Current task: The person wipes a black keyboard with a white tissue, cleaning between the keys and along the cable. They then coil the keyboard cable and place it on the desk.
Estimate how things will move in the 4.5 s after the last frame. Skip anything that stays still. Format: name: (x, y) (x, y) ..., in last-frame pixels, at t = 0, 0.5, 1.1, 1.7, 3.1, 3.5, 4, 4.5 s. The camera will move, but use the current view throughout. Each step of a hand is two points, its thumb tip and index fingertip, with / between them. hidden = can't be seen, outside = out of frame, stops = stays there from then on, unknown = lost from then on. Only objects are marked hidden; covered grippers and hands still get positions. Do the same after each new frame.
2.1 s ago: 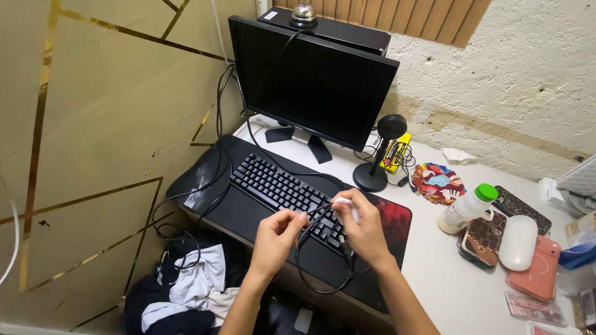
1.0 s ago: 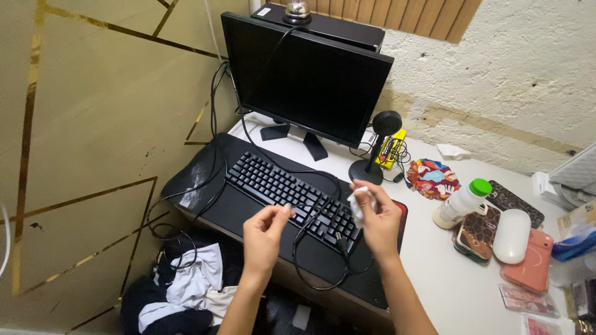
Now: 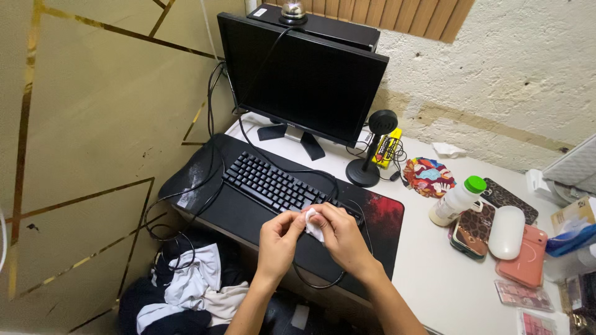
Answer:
white tissue: (314, 224) (326, 219) (341, 210) (306, 217) (316, 215) (335, 210) (344, 204) (312, 211)
thin black cable: (305, 214) (305, 210) (310, 204) (297, 209) (296, 209) (297, 204) (300, 201) (297, 213)
left hand: (304, 215)/(311, 221) (287, 208)/(293, 216) (281, 204)/(289, 212) (301, 213)/(308, 216) (278, 205)/(286, 214) (261, 201)/(271, 209) (259, 201)/(269, 208) (287, 211)/(296, 219)
right hand: (315, 216)/(308, 213) (328, 212)/(321, 208) (344, 198)/(334, 191) (305, 209)/(297, 197) (322, 213)/(315, 207) (342, 208)/(334, 202) (351, 193)/(340, 186) (316, 202)/(308, 193)

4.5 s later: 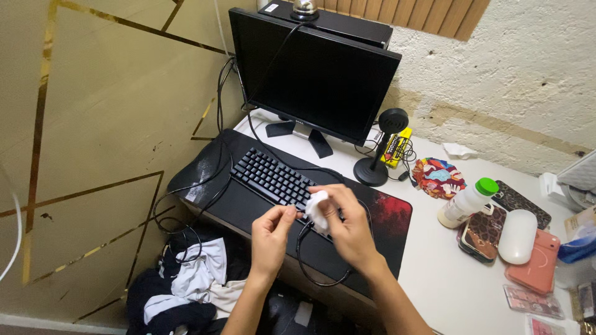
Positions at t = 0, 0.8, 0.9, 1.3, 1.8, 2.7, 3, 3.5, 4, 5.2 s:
white tissue: (317, 209) (310, 221) (311, 222) (325, 217) (347, 209) (307, 213) (306, 220) (319, 223) (341, 204) (378, 199)
thin black cable: (302, 211) (300, 211) (301, 212) (301, 206) (301, 199) (296, 207) (296, 210) (300, 215) (319, 212) (322, 209)
left hand: (292, 208)/(301, 217) (296, 210)/(304, 218) (295, 209)/(302, 216) (276, 200)/(285, 207) (259, 195)/(270, 203) (296, 208)/(304, 216) (297, 212)/(304, 219) (286, 208)/(294, 217) (303, 223)/(309, 226) (291, 218)/(293, 224)
right hand: (321, 200)/(313, 191) (312, 216)/(310, 213) (314, 216)/(311, 213) (331, 211)/(329, 211) (353, 203)/(348, 199) (310, 202)/(303, 194) (307, 212)/(306, 211) (324, 218)/(323, 216) (346, 199)/(344, 199) (388, 194)/(381, 181)

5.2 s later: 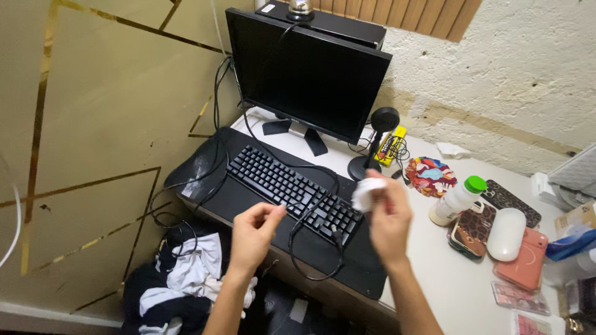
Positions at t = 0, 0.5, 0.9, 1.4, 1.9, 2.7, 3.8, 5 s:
white tissue: (367, 193) (325, 224) (330, 223) (359, 221) (374, 221) (326, 220) (358, 217) (325, 221)
left hand: (282, 210)/(285, 216) (316, 213)/(321, 218) (319, 208)/(323, 213) (278, 186)/(284, 195) (282, 197)/(288, 204) (313, 204)/(318, 209) (266, 188)/(273, 196) (320, 218)/(326, 220)
right hand: (376, 188)/(369, 175) (329, 216)/(319, 209) (335, 215)/(332, 213) (367, 217)/(362, 213) (383, 207)/(373, 199) (327, 201)/(318, 203) (362, 204)/(357, 209) (330, 213)/(321, 203)

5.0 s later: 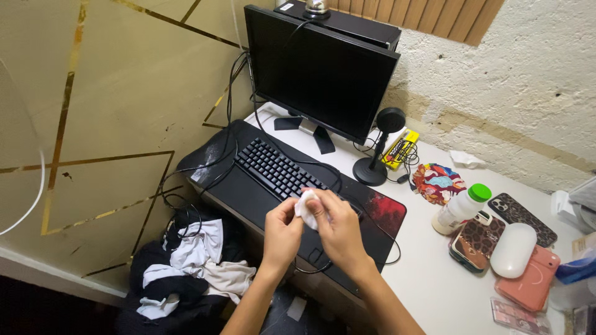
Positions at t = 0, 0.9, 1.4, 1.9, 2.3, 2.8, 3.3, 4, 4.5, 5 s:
white tissue: (306, 208) (341, 200) (395, 184) (402, 187) (326, 203) (308, 218) (330, 212) (349, 199) (300, 210) (306, 214)
thin black cable: (298, 202) (305, 195) (312, 180) (282, 185) (308, 206) (298, 207) (299, 199) (305, 193) (291, 203) (296, 203)
left hand: (306, 208)/(312, 210) (276, 196)/(281, 204) (239, 188)/(242, 201) (245, 189)/(250, 192) (299, 208)/(302, 211) (298, 206)/(304, 210) (269, 190)/(275, 195) (266, 189)/(272, 198) (297, 207)/(303, 211) (291, 199)/(297, 208)
right hand: (310, 201)/(305, 192) (350, 196)/(346, 193) (401, 176)/(397, 180) (412, 173)/(402, 170) (333, 196)/(325, 191) (314, 212)/(314, 212) (338, 207)/(336, 204) (356, 189)/(348, 183) (306, 205)/(301, 194) (314, 210)/(310, 207)

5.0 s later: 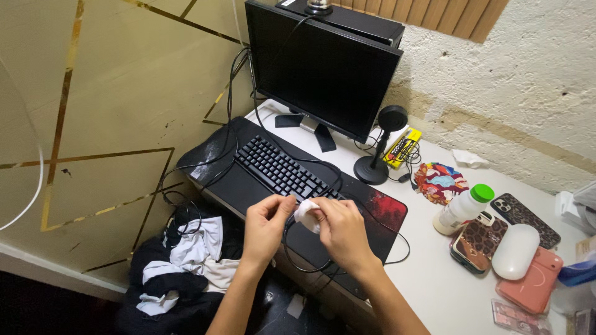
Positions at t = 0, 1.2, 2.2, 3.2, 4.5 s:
white tissue: (307, 214) (358, 194) (304, 217) (361, 190) (326, 209)
left hand: (292, 198)/(298, 208) (264, 192)/(270, 201) (293, 204)/(297, 215) (267, 193)/(274, 201) (280, 192)/(286, 200)
right hand: (315, 210)/(311, 206) (365, 183)/(357, 173) (309, 214)/(308, 211) (368, 188)/(361, 174) (337, 208)/(333, 203)

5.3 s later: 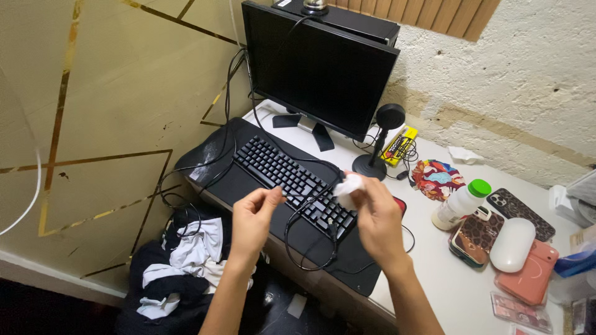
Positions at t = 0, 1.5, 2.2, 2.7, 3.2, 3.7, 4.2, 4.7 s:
white tissue: (348, 191) (377, 182) (315, 208) (306, 217) (334, 208) (343, 198) (304, 213) (308, 217)
thin black cable: (309, 196) (323, 190) (302, 208) (297, 205) (285, 194) (304, 199) (295, 204) (297, 206)
left hand: (278, 191)/(285, 200) (279, 202)/(285, 214) (302, 209)/(305, 217) (295, 204)/(300, 213) (242, 181)/(255, 193) (267, 192)/(276, 203) (298, 207)/(303, 215) (289, 198)/(296, 210)
right hand: (361, 195)/(347, 173) (381, 178)/(376, 176) (326, 209)/(315, 194) (318, 218)/(310, 210) (346, 208)/(340, 203) (350, 195)/(347, 199) (309, 209)/(306, 211) (317, 218)/(315, 216)

